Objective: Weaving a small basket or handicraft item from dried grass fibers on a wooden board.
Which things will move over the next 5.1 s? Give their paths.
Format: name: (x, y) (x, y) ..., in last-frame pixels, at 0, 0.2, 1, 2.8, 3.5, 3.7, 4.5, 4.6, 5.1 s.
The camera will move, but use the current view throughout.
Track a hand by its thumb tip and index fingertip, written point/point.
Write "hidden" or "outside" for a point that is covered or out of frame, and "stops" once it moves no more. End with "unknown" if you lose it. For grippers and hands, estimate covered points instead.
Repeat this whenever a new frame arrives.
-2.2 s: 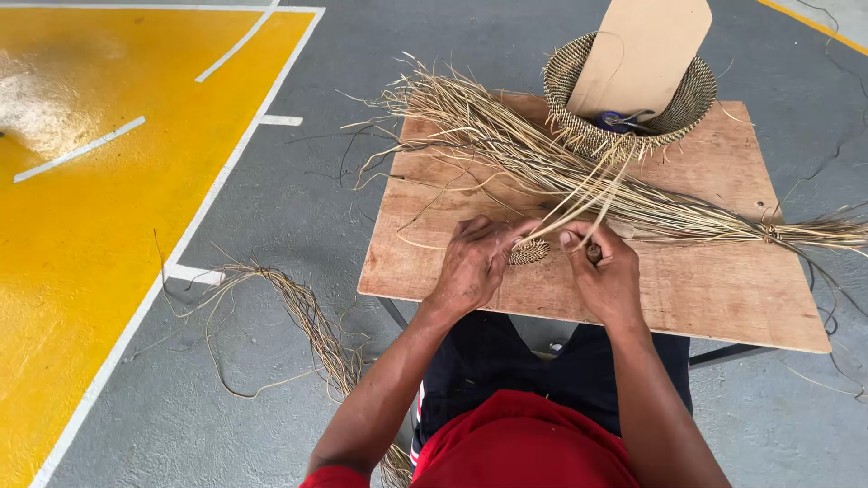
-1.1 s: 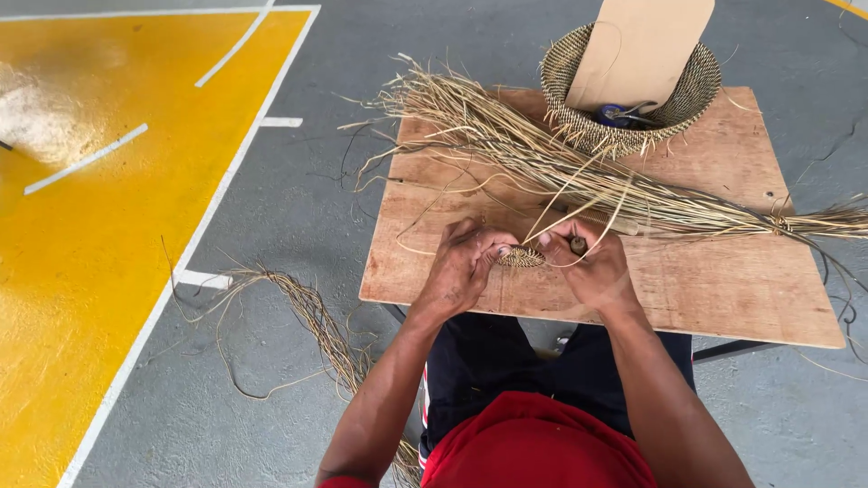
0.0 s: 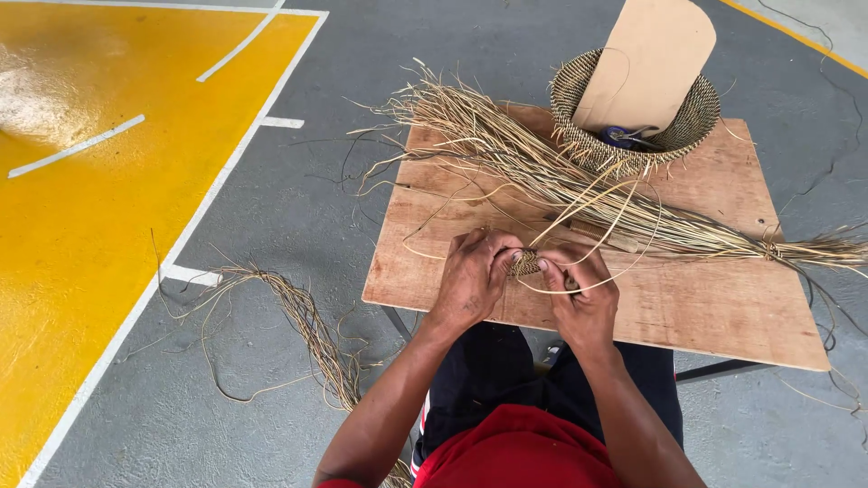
long dried grass weaving strand: (610, 228) (608, 239) (580, 199) (644, 143) (588, 215) (601, 211) (622, 250) (627, 237) (652, 250)
blue-handled awl: (572, 285) (582, 295) (583, 269) (777, 247) (638, 236) (646, 243) (571, 263) (584, 266) (595, 259)
right hand: (540, 264)/(542, 253) (550, 273)/(548, 263) (548, 250)/(551, 237) (723, 194)/(703, 210) (611, 202)/(612, 204) (618, 208)/(625, 205) (535, 245)/(530, 236) (551, 237)/(548, 234) (563, 237)/(562, 239)

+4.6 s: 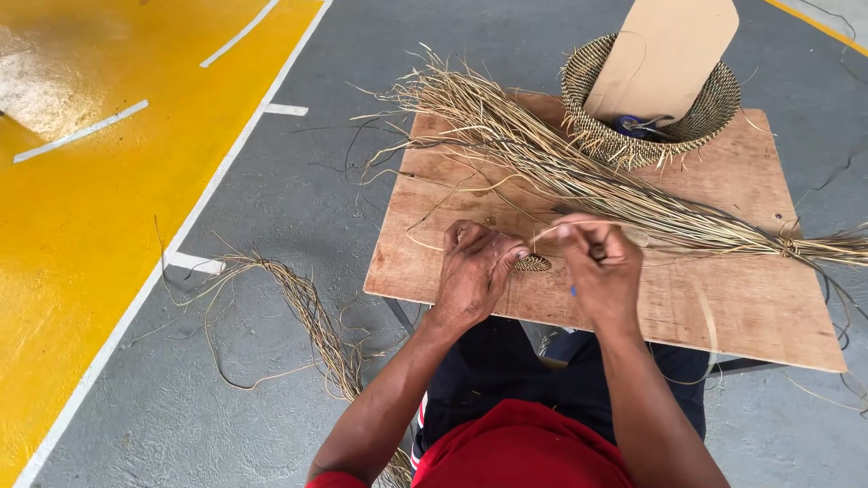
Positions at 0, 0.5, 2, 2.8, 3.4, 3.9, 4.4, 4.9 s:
long dried grass weaving strand: (637, 233) (663, 247) (581, 218) (584, 414) (604, 366) (610, 372) (626, 356) (609, 354)
blue-handled awl: (591, 262) (602, 255) (559, 276) (630, 328) (572, 279) stops
left hand: (522, 253)/(521, 246) (521, 256)/(526, 250) (516, 244)/(518, 236) (511, 258)/(524, 243) (508, 258)/(522, 246) (503, 260)/(520, 244) (495, 262)/(521, 247) (495, 263)/(520, 246)
right hand: (558, 232)/(554, 228) (571, 232)/(569, 234) (528, 253)/(538, 243) (658, 260)/(640, 230) (548, 234)/(548, 228) stops

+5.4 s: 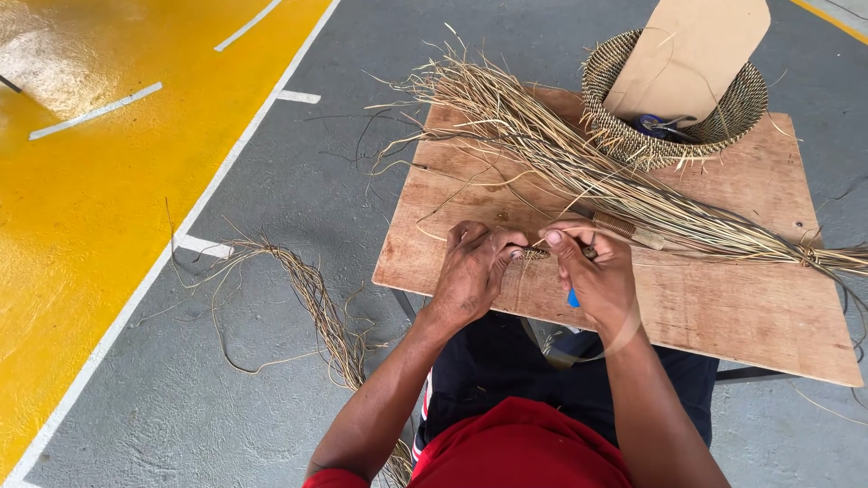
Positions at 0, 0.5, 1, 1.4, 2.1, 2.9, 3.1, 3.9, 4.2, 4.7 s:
long dried grass weaving strand: (617, 344) (580, 244) (616, 330) (649, 352) (647, 368) (646, 380) (571, 162) (571, 147) (552, 198) (565, 155)
blue-handled awl: (579, 282) (559, 304) (684, 381) (751, 421) (757, 435) (761, 445) (660, 330) (568, 284) (587, 241) (563, 269)
left hand: (516, 254)/(524, 241) (522, 250)/(524, 239) (522, 254)/(522, 244) (521, 253)/(521, 244) (521, 253)/(520, 245) (521, 243)/(520, 235) (522, 238)/(523, 230) (521, 244)/(528, 232) (522, 248)/(537, 235) (516, 243)/(539, 225)
right hand: (546, 239)/(543, 236) (533, 271)/(528, 260) (686, 351)/(683, 346) (752, 425)/(747, 379) unknown

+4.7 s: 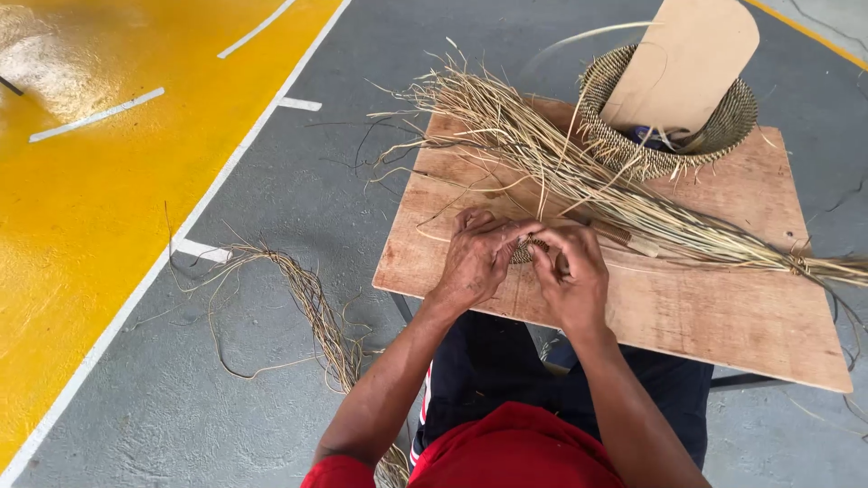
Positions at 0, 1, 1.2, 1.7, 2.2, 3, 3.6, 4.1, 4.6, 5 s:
long dried grass weaving strand: (563, 156) (622, 407) (645, 374) (645, 371) (650, 370) (559, 191) (619, 273) (518, 176) (606, 234) (497, 188)
blue-handled awl: (560, 267) (583, 285) (588, 251) (582, 271) (580, 274) (565, 322) (556, 307) (568, 315) (581, 324) (561, 281)
left hand: (515, 242)/(538, 223) (526, 250)/(530, 230) (522, 248)/(529, 231) (523, 250)/(528, 231) (523, 250)/(528, 230) (517, 237)/(520, 224) (517, 243)/(523, 230) (521, 264)/(535, 229) (526, 258)/(541, 234) (521, 245)/(533, 229)
right hand: (537, 245)/(541, 233) (558, 231)/(553, 221) (551, 226)/(551, 219) (555, 227)/(555, 219) (550, 232)/(549, 226) (535, 294)/(522, 287) (524, 277)/(524, 256) (520, 300)/(508, 287) (562, 302)/(537, 281) (537, 259)/(538, 243)

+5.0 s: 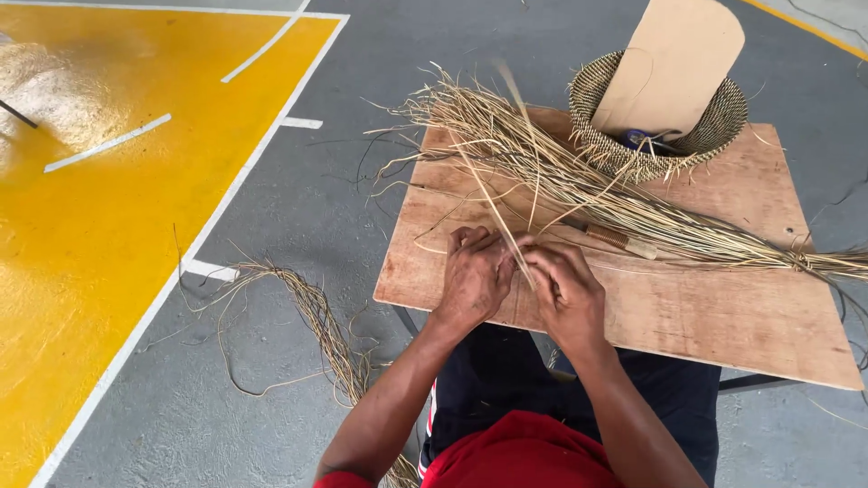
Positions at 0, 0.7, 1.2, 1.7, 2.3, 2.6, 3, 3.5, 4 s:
small woven grass disc: (515, 255) (526, 259) (526, 257) (530, 256) (537, 262) (541, 265) (537, 266) (536, 265) (528, 264)
long dried grass weaving strand: (488, 201) (507, 102) (569, 220) (630, 302) (547, 303) (625, 326) (627, 321) (619, 311) (569, 227)
blue-handled awl: (556, 290) (578, 262) (571, 302) (697, 348) (577, 251) (580, 299) (581, 302) (579, 301) (597, 273)
left hand: (515, 255)/(525, 239) (509, 254)/(533, 236) (514, 251)/(531, 231) (518, 255)/(537, 235) (529, 280)/(542, 262) (525, 270)/(539, 243) (523, 268)/(537, 242) (521, 268)/(533, 244) (517, 258)/(522, 244)
right hand: (531, 268)/(531, 253) (550, 239)/(550, 229) (535, 274)/(541, 254) (607, 302)/(601, 286) (540, 237)/(538, 227) (553, 242)/(554, 234) (552, 246)/(555, 239) (547, 248)/(552, 241) (561, 249)/(559, 235)

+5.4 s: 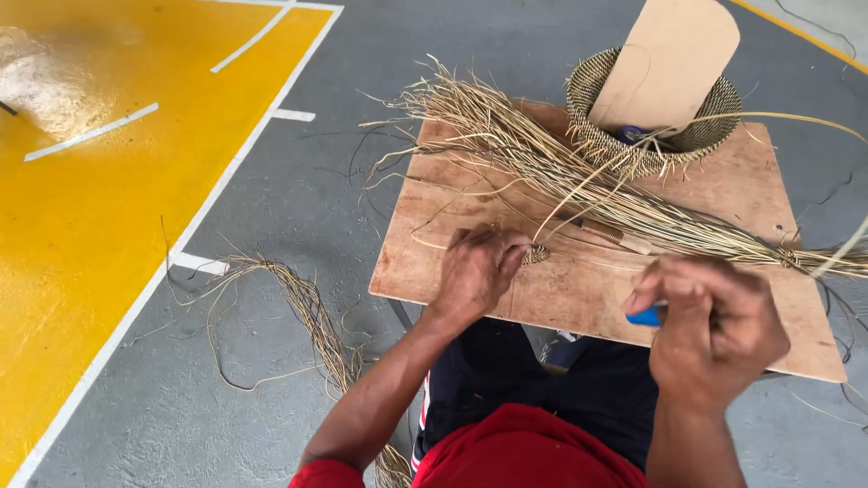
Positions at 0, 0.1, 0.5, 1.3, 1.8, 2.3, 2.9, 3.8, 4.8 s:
long dried grass weaving strand: (800, 118) (730, 130) (582, 105) (638, 371) (591, 268) (602, 265) (591, 233) (585, 286) (550, 188)
blue-handled awl: (651, 316) (644, 307) (558, 279) (738, 395) (581, 282) (578, 289) (575, 248) (552, 309) (585, 338)
left hand: (524, 251)/(524, 241) (524, 247)/(525, 237) (513, 240)/(521, 226) (525, 236)/(530, 227) (520, 243)/(529, 222) (520, 246)/(528, 226) (529, 243)/(529, 235) (522, 239)/(521, 230) (516, 240)/(519, 231)
right hand: (676, 276)/(672, 265) (670, 256)/(664, 232) (533, 259)/(534, 238) (678, 326)/(682, 317) (557, 222)/(558, 212) (549, 227)/(550, 222) (547, 231)/(551, 208) (529, 288)/(516, 272) (546, 313)/(541, 293)

